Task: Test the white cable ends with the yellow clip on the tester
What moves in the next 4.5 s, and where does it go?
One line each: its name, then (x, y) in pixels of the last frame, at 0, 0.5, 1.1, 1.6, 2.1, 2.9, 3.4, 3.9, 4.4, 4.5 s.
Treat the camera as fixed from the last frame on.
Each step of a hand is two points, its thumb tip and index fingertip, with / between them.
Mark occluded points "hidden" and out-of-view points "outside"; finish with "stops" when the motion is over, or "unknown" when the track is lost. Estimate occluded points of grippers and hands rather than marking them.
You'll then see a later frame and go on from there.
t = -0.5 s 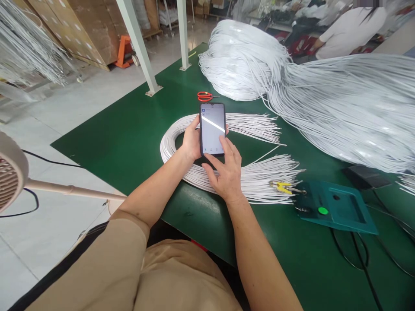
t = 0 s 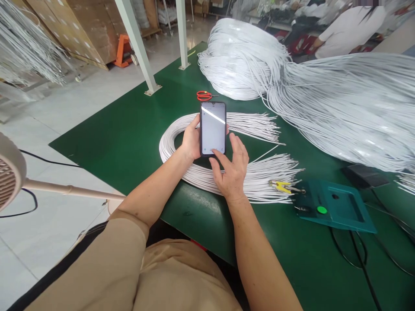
black smartphone: (213, 128) (212, 128) (213, 128) (213, 129) (211, 128) (224, 137) (228, 145) stops
left hand: (201, 113)/(225, 118) (202, 113)/(224, 118) (201, 113)/(224, 118) (202, 114)/(223, 118) (200, 113)/(224, 118) (213, 119)/(232, 124) (221, 128)/(239, 136) (218, 125)/(235, 132) stops
right hand: (213, 157)/(214, 150) (218, 155)/(220, 148) (215, 157)/(216, 148) (210, 159)/(211, 150) (211, 159)/(212, 151) (234, 151)/(250, 134) (236, 149)/(250, 131) (234, 151)/(239, 137) (224, 152)/(234, 133) (224, 152)/(235, 132)

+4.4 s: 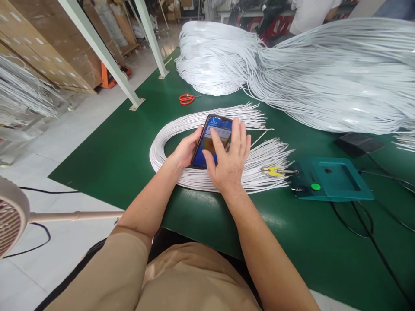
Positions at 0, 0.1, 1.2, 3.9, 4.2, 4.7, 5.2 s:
black smartphone: (211, 141) (211, 141) (149, 120) hidden hidden (162, 105) (162, 105)
teal tester with yellow clip: (331, 179) (331, 179) (331, 179) (309, 194) (317, 206) (336, 235) (346, 219)
U-shaped white cable bundle: (191, 179) (191, 179) (191, 179) hidden hidden (189, 170) (190, 176)
left hand: (200, 126)/(217, 127) (201, 126)/(218, 128) (120, 111)/(147, 106) unknown
right hand: (206, 150)/(212, 130) (206, 150)/(213, 129) (214, 157)/(216, 149) (326, 205)/(307, 166) unknown

